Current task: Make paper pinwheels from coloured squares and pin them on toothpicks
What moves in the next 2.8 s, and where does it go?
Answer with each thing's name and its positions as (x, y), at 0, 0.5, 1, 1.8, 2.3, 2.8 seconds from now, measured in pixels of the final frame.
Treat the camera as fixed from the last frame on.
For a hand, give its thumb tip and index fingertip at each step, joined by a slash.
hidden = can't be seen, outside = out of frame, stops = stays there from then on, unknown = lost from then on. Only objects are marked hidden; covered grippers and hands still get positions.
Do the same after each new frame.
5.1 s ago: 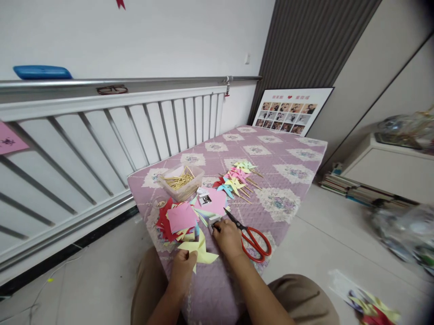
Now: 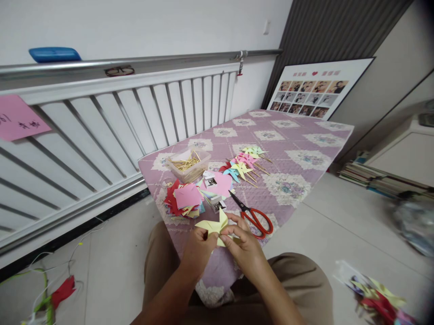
yellow paper pinwheel: (216, 227) (217, 229) (219, 231) (224, 240) stops
left hand: (216, 233)/(217, 241) (218, 235)/(219, 242) (216, 237)/(222, 239) (218, 242)/(220, 240) stops
right hand: (222, 234)/(221, 239) (223, 236)/(222, 243) (222, 236)/(228, 231) (224, 240)/(221, 240) stops

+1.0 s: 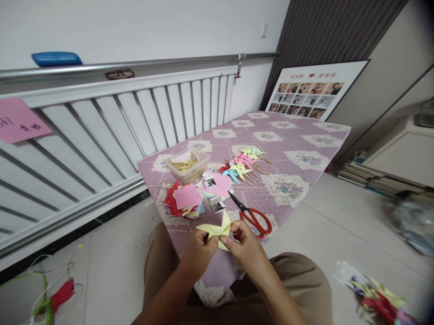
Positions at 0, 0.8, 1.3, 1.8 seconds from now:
yellow paper pinwheel: (218, 231) (223, 240) stops
right hand: (221, 235)/(227, 230) (222, 239)/(220, 240) stops

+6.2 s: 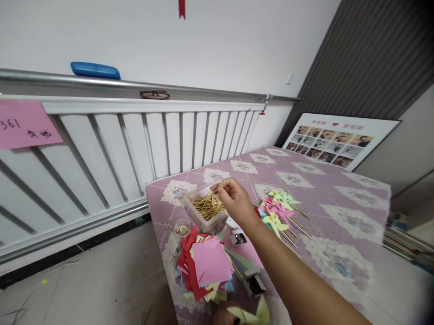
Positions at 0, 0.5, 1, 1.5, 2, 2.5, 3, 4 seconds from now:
yellow paper pinwheel: hidden (246, 321) outside outside outside outside outside outside
wooden toothpick: (211, 192) (243, 255) outside outside outside outside outside outside
right hand: (218, 188)/(217, 191) outside outside outside outside outside outside outside

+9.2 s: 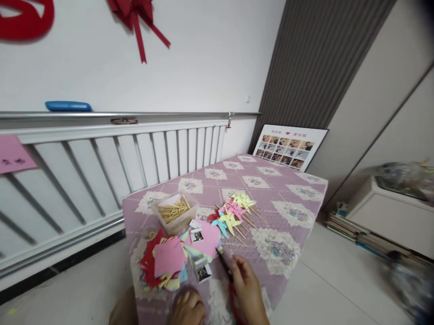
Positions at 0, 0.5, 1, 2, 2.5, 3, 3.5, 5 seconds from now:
pink paper square: (169, 257) (169, 257) (169, 257) (168, 253) (168, 253) (169, 253) (168, 253) (190, 286)
right hand: (233, 263)/(231, 258) (204, 292)/(199, 290) (200, 293)/(197, 292) (200, 292)/(197, 292) (200, 293)/(198, 291) (200, 292)/(197, 292) (200, 293)/(197, 292) (203, 290)/(196, 292)

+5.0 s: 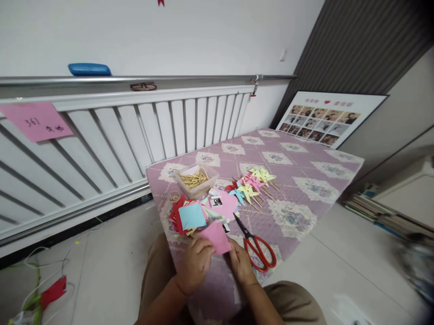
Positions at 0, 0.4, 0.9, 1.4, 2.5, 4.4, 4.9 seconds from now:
pink paper square: (216, 237) (219, 253) (224, 251) (220, 251) (218, 249) hidden hidden
left hand: (208, 251)/(217, 250) (209, 264)/(219, 265) unknown
right hand: (227, 241)/(220, 242) (223, 251)/(222, 256) (230, 249)/(227, 249) (233, 247)/(229, 251) (255, 247)/(252, 241) unknown

